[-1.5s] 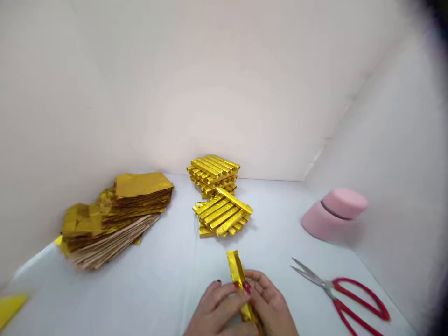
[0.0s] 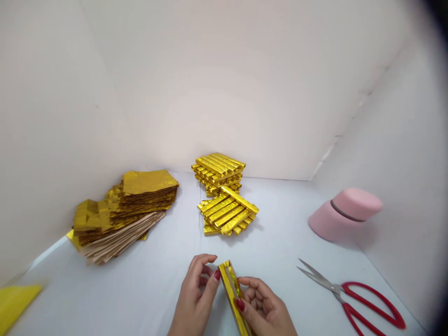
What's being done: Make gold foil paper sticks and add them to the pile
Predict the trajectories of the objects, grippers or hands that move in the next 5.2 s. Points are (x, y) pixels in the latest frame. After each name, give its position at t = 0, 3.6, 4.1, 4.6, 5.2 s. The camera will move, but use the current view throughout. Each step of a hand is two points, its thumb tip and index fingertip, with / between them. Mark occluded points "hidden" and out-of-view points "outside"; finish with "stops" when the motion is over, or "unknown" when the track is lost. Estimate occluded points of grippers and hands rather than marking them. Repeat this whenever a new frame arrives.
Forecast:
gold foil paper stick: (235, 300) (227, 304) (252, 277) (238, 293) (240, 293)
left hand: (216, 271)/(217, 262) (211, 270)/(218, 270) (225, 277)/(227, 281) (239, 307)/(247, 275) (238, 300)/(245, 278)

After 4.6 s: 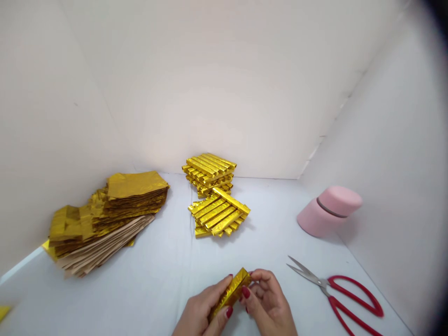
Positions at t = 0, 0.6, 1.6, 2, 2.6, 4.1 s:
left hand: (230, 310)/(238, 277) (228, 303)/(236, 280) (223, 303)/(233, 281) stops
right hand: (246, 285)/(250, 279) (254, 284)/(245, 293) (250, 284)/(250, 294) (252, 288)/(244, 293) (244, 285)/(242, 290) (248, 285)/(247, 296)

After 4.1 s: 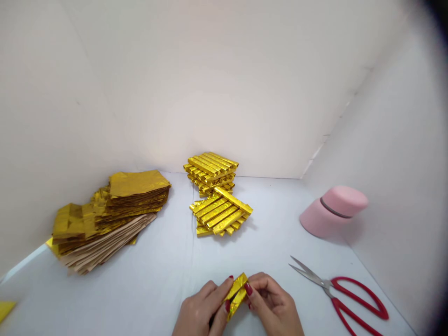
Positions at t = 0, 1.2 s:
left hand: (224, 305)/(234, 279) (232, 309)/(241, 284)
right hand: (250, 285)/(249, 296) (247, 288)/(245, 280)

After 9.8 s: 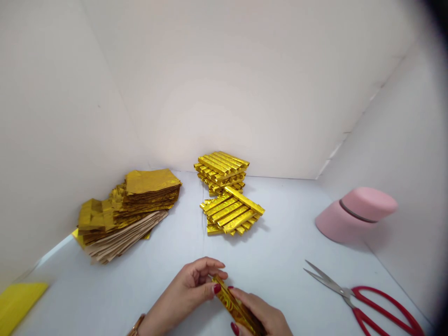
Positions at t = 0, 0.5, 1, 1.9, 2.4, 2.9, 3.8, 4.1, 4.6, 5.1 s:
gold foil paper stick: (237, 307) (237, 309) (235, 294) (236, 294) (237, 298) (236, 294) (238, 274) (237, 279) (236, 278) (236, 284)
left hand: (222, 285)/(225, 275) (225, 285)/(228, 284) (220, 276)/(221, 271) (237, 303)/(246, 290) (238, 304)/(251, 297) (234, 298)/(245, 291) (223, 269)/(224, 263) (223, 272)/(223, 264) (222, 272)/(222, 268) (228, 283)/(225, 271)
right hand: (236, 327)/(227, 291) (234, 326)/(227, 290) (244, 304)/(239, 291) (254, 300)/(243, 279) unknown

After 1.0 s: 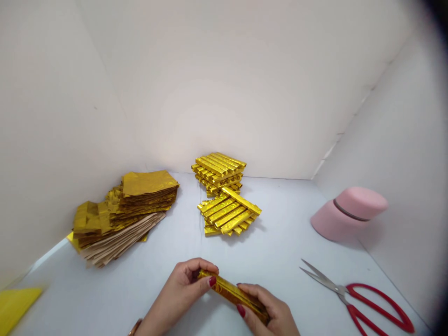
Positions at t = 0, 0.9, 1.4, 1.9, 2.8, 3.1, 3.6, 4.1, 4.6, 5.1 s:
gold foil paper stick: (232, 294) (233, 294) (234, 298) (233, 294) (235, 274) (234, 279) stops
left hand: (218, 277)/(218, 272) (234, 303)/(242, 290) (235, 304)/(248, 297) (232, 298)/(242, 291) (220, 270)/(221, 263) (220, 273)/(220, 264) (219, 273)/(220, 268) (225, 284)/(222, 272) (215, 270)/(222, 259) (214, 269)/(220, 262)
right hand: (241, 304)/(236, 292) (251, 299)/(240, 279) unknown

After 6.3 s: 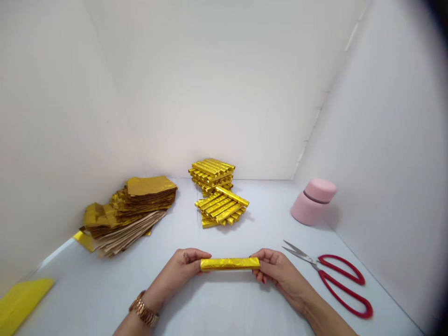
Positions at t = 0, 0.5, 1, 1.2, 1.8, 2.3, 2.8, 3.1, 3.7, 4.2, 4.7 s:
left hand: (208, 262)/(212, 259) (207, 267)/(211, 266) (212, 268)/(215, 255) (212, 265)/(216, 259) (217, 269)/(227, 266) (225, 273)/(234, 266) (229, 270)/(239, 272) (219, 269)/(227, 269) (212, 270)/(219, 262) (207, 264)/(215, 263) (228, 270)/(235, 273)
right hand: (253, 262)/(251, 263) (254, 271)/(252, 270) (255, 264)/(250, 262) (258, 255)/(249, 253) (246, 269)/(237, 269) (246, 268)/(237, 273) (241, 269)/(234, 273) (244, 267)/(236, 273) (253, 268)/(248, 268) (252, 267)/(249, 274) (248, 272)/(244, 280)

